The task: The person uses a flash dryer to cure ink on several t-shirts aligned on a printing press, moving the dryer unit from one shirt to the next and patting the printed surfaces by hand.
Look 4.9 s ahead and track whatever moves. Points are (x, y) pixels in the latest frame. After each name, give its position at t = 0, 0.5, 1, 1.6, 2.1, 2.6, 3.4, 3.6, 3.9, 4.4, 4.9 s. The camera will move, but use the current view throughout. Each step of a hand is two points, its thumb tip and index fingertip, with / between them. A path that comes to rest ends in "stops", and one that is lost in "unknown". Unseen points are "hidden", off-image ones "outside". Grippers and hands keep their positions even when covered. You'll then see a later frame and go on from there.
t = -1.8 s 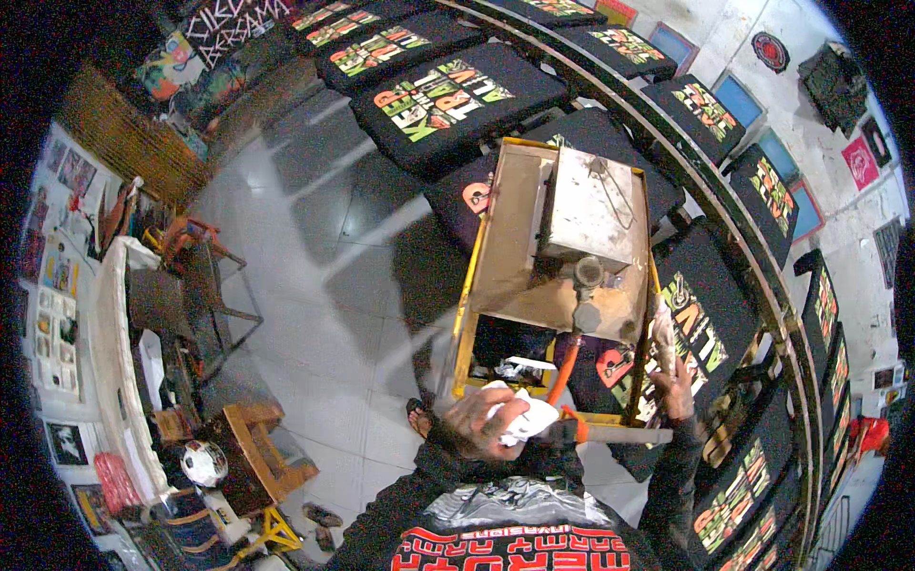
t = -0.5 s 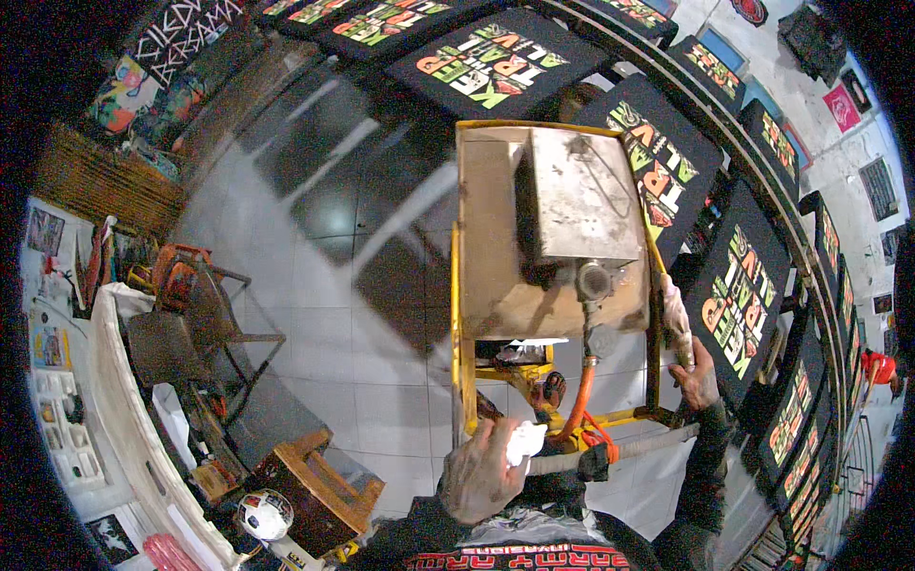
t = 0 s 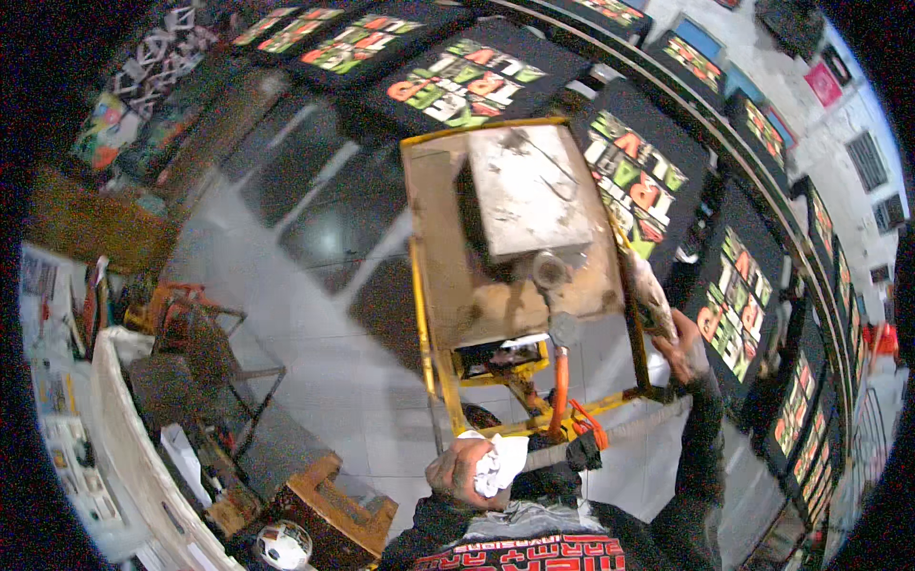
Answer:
yellow-framed flash dryer: (526, 257) (515, 216) (509, 193) (507, 179) (505, 172) (499, 172) (505, 185) stops
crumpled white rag: (499, 463) (458, 409) (467, 358) (468, 346) (479, 339) (464, 331) (468, 348) (466, 350) (461, 353) (452, 348) (454, 348)
left hand: (507, 461)/(488, 447) (457, 395)/(449, 386) (469, 351)/(453, 352) (474, 342)/(457, 339) (486, 342)/(463, 324) (470, 333)/(447, 319) (480, 345)/(450, 333) (478, 346)/(448, 336) (473, 349)/(444, 342) (465, 342)/(432, 333) (465, 342)/(434, 334)
right hand: (655, 340)/(656, 313) (638, 294)/(641, 277) (631, 265)/(633, 242) (622, 252)/(627, 237) (626, 249)/(628, 229) (619, 249)/(625, 234) (626, 264)/(629, 241) (627, 264)/(628, 240) (626, 263)/(626, 241) stops

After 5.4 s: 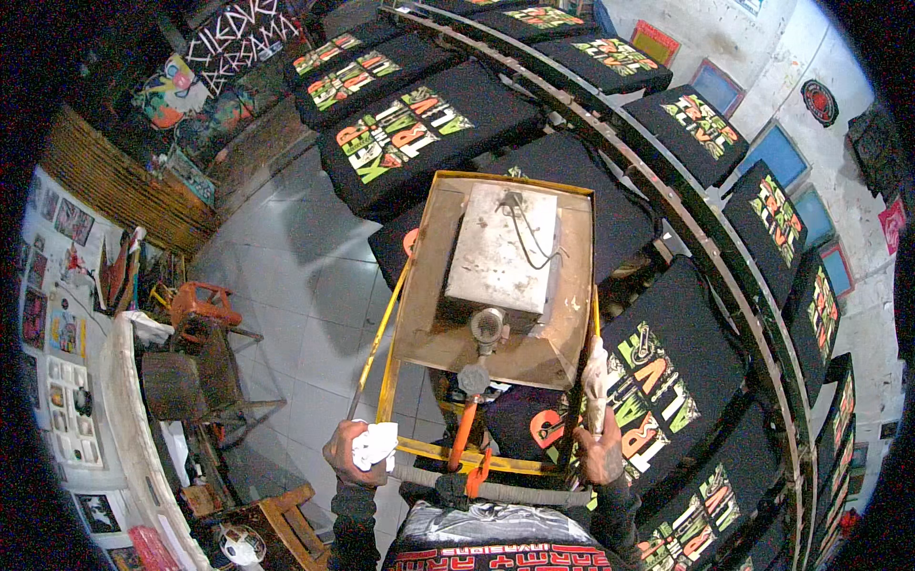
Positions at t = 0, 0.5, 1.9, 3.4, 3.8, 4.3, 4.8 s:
crumpled white rag: (375, 445) (375, 443) (374, 441) (373, 442) (373, 442) (381, 441) (406, 440)
left hand: (385, 446)/(362, 427) (387, 444)/(362, 424) (389, 441)/(361, 424) (385, 439)/(362, 424) (385, 441)/(361, 425) (402, 444)/(371, 419) (416, 455)/(396, 418)
right hand: (578, 432)/(592, 410) (579, 430)/(591, 411) (576, 428)/(596, 400) (579, 428)/(595, 404) (578, 429)/(590, 408) (584, 426)/(598, 403) (608, 415)/(615, 400)

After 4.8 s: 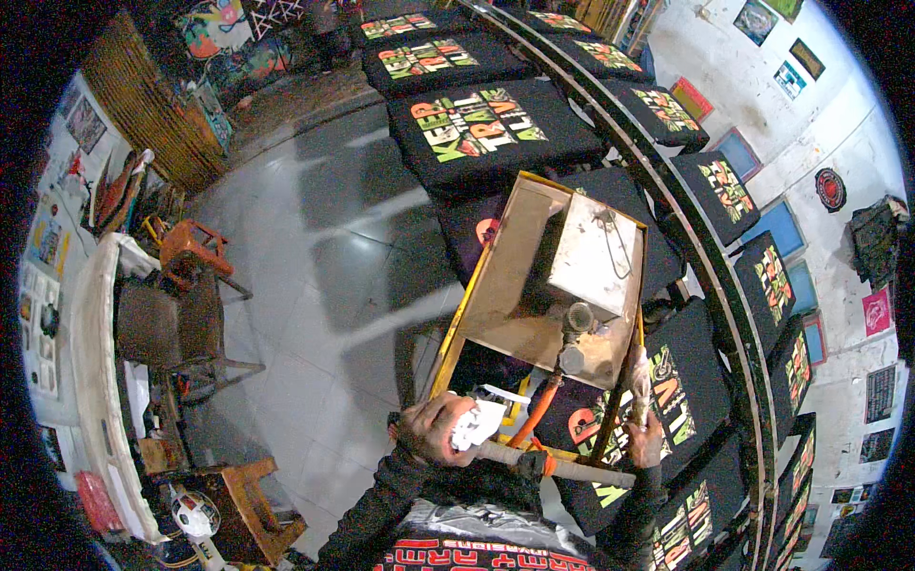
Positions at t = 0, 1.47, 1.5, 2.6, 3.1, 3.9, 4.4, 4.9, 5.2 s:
yellow-framed flash dryer: (553, 304) (435, 303) (430, 301) (418, 197) (435, 150) (448, 148) (448, 147) (420, 171) (430, 164)
crumpled white rag: (476, 424) (348, 446) (344, 442) (343, 287) (354, 199) (340, 223) (315, 211) (287, 191) (306, 176)
left hand: (482, 439)/(471, 400) (350, 457)/(338, 432) (349, 451)/(334, 426) (343, 308)/(333, 275) (351, 208)/(348, 187) (339, 226)/(332, 215) (322, 212)/(311, 200) (293, 186)/(292, 183) (304, 175)/(307, 168)
right hand: (629, 421)/(634, 409) (567, 416)/(577, 392) (566, 413)/(575, 388) (535, 306)/(540, 287) (534, 245)/(536, 238) (514, 229)/(525, 227) (502, 218)/(517, 218) (542, 308)/(558, 309) (556, 345)/(599, 351)

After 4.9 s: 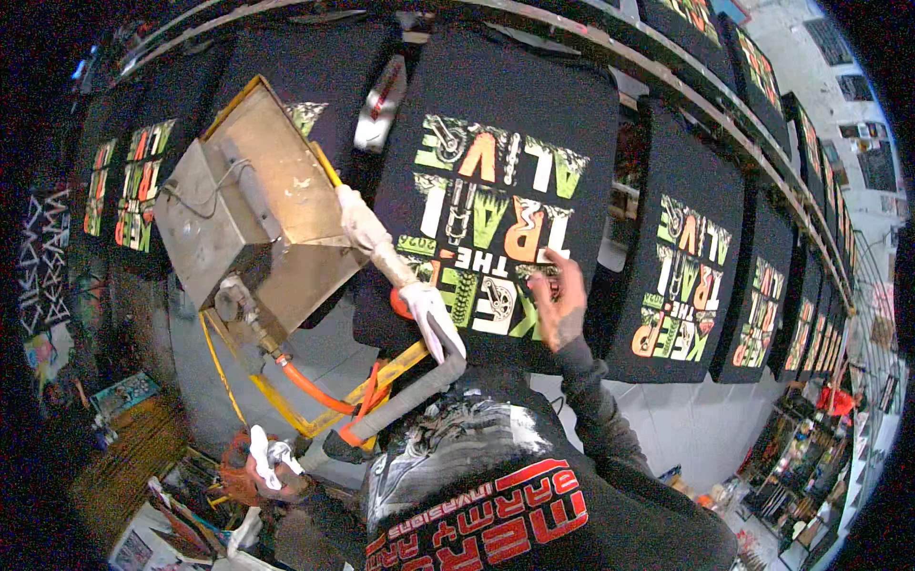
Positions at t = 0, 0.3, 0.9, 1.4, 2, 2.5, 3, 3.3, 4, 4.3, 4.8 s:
yellow-framed flash dryer: (274, 264) (274, 259) (276, 262) (278, 259) (278, 259) (252, 288) (244, 295) (229, 308) (237, 304) (259, 302) (277, 288)
crumpled white rag: (272, 457) (266, 450) (265, 448) (267, 447) (267, 449) (282, 448) (309, 448) (285, 463) (282, 458) (288, 461) (309, 450)
left hand: (272, 458)/(256, 438) (274, 465)/(250, 434) (261, 451)/(251, 436) (266, 451)/(251, 431) (265, 448)/(252, 435) (286, 454)/(267, 447) (298, 449)/(295, 442) (262, 456)/(271, 461) (284, 455)/(270, 457) (291, 455)/(272, 461) (306, 449)/(293, 447)
right hand: (538, 276)/(548, 253) (572, 277)/(615, 249) (539, 288)/(614, 244) (560, 289)/(615, 243) (561, 286)/(613, 241) (503, 304)/(488, 277) (397, 350)/(408, 368) (387, 356)/(400, 371) (401, 426)/(417, 403) (425, 449)/(441, 424) (429, 417)/(429, 413)

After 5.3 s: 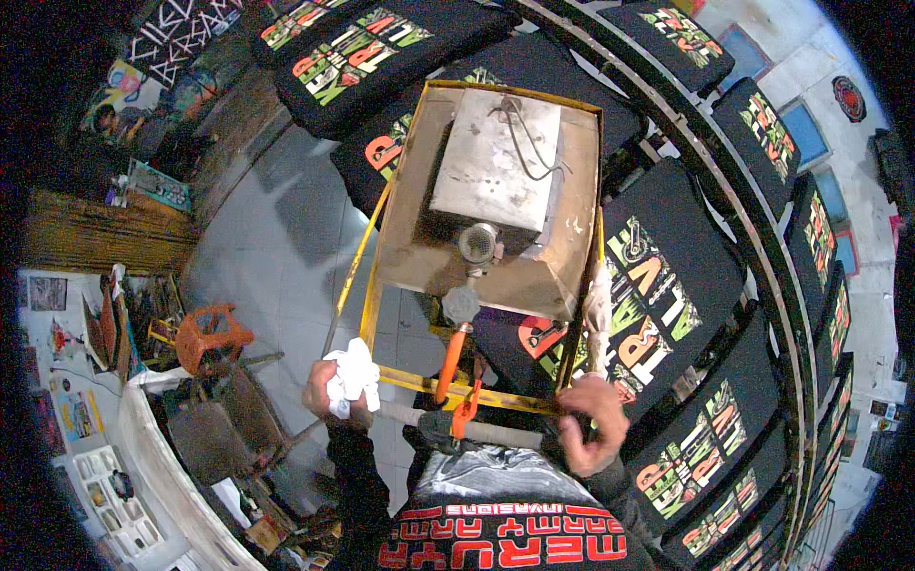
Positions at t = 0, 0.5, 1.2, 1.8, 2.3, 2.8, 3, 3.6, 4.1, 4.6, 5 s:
yellow-framed flash dryer: (483, 236) (480, 236) (440, 213) (371, 214) (331, 193) (320, 150) (321, 142) (321, 110) (327, 135) (318, 121) (314, 143)
crumpled white rag: (352, 377) (397, 396) (306, 327) (243, 296) (240, 333) (220, 285) (223, 276) (229, 240) (209, 256) (183, 226) (171, 221)
left hand: (354, 370)/(337, 363) (387, 400)/(376, 382) (316, 330)/(296, 308) (242, 301)/(242, 276) (242, 325)/(237, 323) (231, 284)/(229, 270) (231, 276)/(228, 267) (226, 220)/(237, 232) (214, 249)/(219, 243) (178, 226)/(183, 212) (167, 224)/(172, 203)
right hand: (568, 419)/(569, 403) (577, 345)/(606, 321) (536, 352)/(566, 335) (432, 368)/(464, 367) (395, 311)/(419, 290) (416, 239)/(436, 229) (431, 229)/(457, 218) (424, 179)/(439, 171) (361, 215)/(377, 208) (312, 186)/(343, 200) (472, 264)/(491, 257)

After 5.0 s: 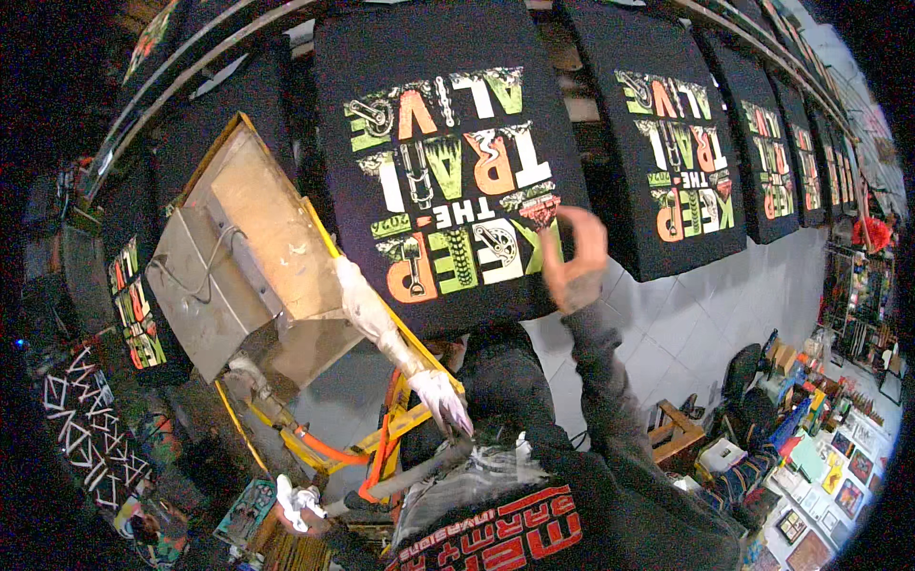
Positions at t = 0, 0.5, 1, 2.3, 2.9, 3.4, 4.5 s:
yellow-framed flash dryer: (272, 307) (255, 311) (250, 312) (262, 307) (267, 300) (270, 294) (278, 315)
crumpled white rag: (297, 502) (294, 503) (298, 496) (294, 502) (299, 495) (301, 489) (328, 488)
left hand: (302, 509)/(276, 493) (288, 461)/(269, 442) (322, 297)/(312, 287) (298, 504)/(274, 490) (295, 495)/(277, 483) (298, 490)/(283, 477) (338, 494)/(313, 482)
right hand: (553, 231)/(563, 212) (534, 212)/(600, 164) (559, 203)/(595, 167) (574, 192)/(591, 164) (502, 250)/(527, 202) (555, 266)/(566, 223) (487, 299)/(479, 261)

